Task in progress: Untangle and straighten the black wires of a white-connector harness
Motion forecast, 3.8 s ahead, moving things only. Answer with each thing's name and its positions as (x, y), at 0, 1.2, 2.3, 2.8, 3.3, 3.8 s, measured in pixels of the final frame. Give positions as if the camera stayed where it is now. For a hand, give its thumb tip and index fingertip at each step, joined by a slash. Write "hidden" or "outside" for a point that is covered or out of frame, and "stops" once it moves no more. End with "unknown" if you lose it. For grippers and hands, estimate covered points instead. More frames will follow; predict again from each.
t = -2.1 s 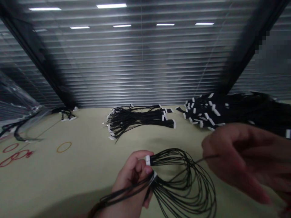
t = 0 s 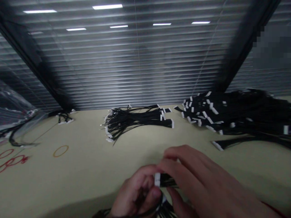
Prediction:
black wire harness with white connectors: (166, 197) (164, 189) (159, 170) (159, 173) (166, 176) (164, 180)
left hand: (158, 184)/(162, 172) (154, 171)/(155, 162) (148, 158)/(145, 149) (148, 162)/(147, 153) (148, 162)/(147, 151) (145, 165)/(147, 154)
right hand: (175, 180)/(160, 177) (172, 174)/(158, 166) unknown

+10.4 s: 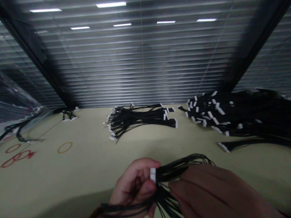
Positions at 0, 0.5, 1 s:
black wire harness with white connectors: (167, 191) (165, 175) (160, 164)
left hand: (155, 180)/(158, 165) (151, 159)/(152, 151) (146, 150)/(145, 143)

